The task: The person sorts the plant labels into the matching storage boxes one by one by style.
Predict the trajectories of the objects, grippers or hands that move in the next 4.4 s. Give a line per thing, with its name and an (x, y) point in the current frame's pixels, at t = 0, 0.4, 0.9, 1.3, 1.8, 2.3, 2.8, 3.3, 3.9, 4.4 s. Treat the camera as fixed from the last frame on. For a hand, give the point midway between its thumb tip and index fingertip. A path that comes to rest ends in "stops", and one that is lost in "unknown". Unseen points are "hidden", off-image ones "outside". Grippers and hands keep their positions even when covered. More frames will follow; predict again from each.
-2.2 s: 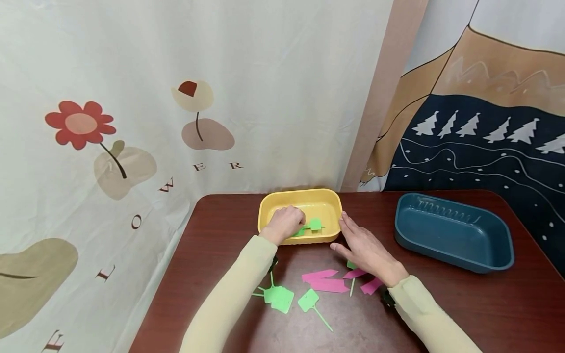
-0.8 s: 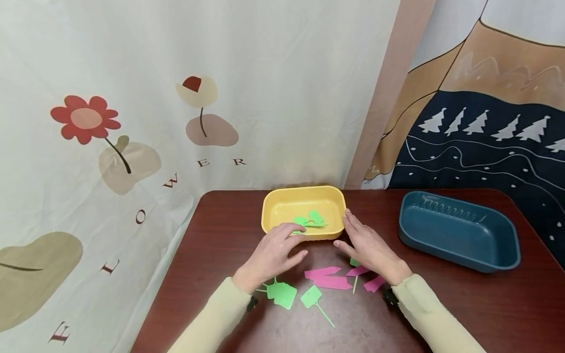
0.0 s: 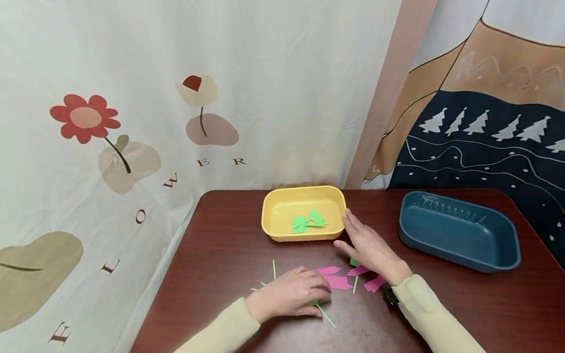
green T-shaped plant label: (316, 304) (319, 309) (321, 310) (323, 310) (321, 304) (316, 301) (315, 301) (310, 300) (306, 272) (302, 225)
left hand: (318, 309) (317, 315) (313, 309) (314, 305) (312, 307) (307, 300) (307, 295) (305, 296) (300, 270) (291, 229)

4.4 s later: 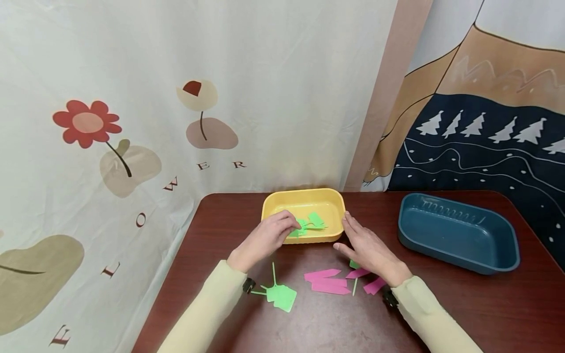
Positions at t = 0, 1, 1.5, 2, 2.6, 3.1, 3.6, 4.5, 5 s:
left hand: (290, 231) (298, 214) (296, 214) (297, 211) (291, 229) (291, 260) (277, 278) (264, 278) (263, 277)

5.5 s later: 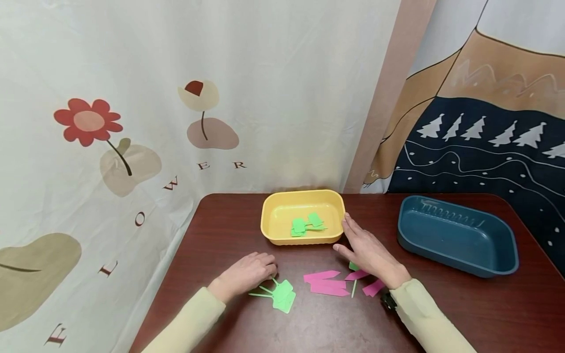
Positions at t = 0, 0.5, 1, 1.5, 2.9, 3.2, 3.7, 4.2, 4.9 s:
green T-shaped plant label: (282, 288) (284, 285) (293, 275) (302, 258) (313, 221) stops
left hand: (264, 280) (265, 275) (271, 269) (279, 256) (289, 221) (290, 218) (286, 222) (291, 216) (284, 231)

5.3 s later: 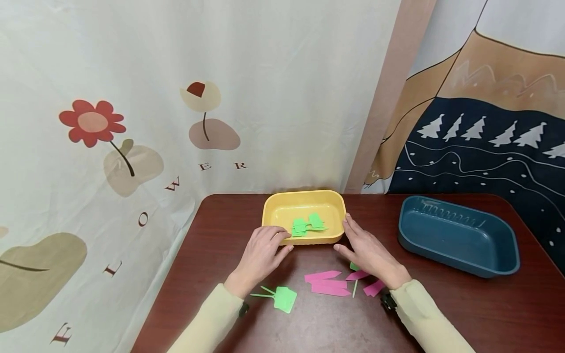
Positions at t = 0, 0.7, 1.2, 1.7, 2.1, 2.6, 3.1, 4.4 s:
pair of green T-shaped plant labels: (282, 299) (282, 299) (282, 299) (282, 300) (282, 299) (285, 292) (288, 281) (293, 275)
left hand: (284, 242) (286, 282) (274, 291) (267, 296) (266, 294) (267, 289) (270, 282) (270, 278)

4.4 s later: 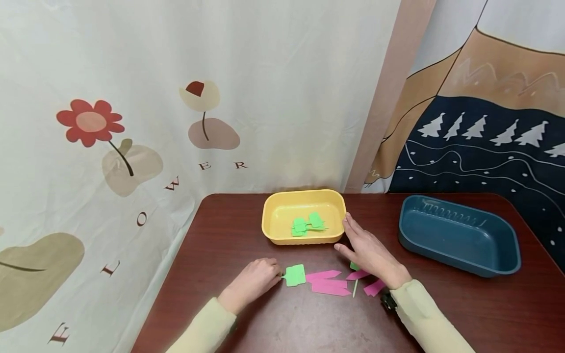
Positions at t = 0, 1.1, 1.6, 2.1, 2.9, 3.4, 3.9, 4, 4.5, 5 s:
pair of green T-shaped plant labels: (293, 276) (295, 258) (306, 227) (309, 222) stops
left hand: (270, 278) (270, 260) (281, 231) (284, 224) (292, 221) (295, 230) (302, 245) (304, 246) stops

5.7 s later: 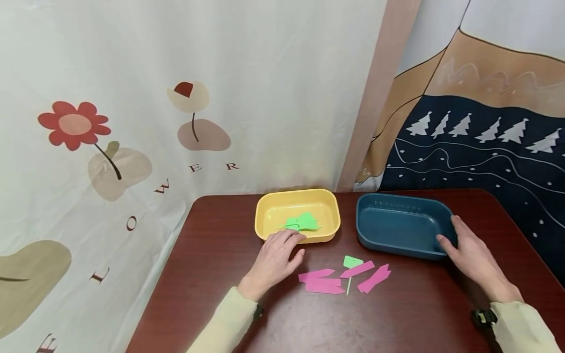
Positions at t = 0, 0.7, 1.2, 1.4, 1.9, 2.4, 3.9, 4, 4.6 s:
pink pointed plant label: (358, 270) (358, 270) (358, 270) (358, 270) (358, 270) (355, 269) (384, 246) (384, 240) (372, 226)
left hand: (297, 245) (329, 239) (347, 239) (347, 239) (347, 243) (347, 244) (345, 244) stops
right hand: (440, 225) (421, 228) (381, 253) (371, 261) (357, 268) (358, 271) (395, 254) (396, 248) (383, 230)

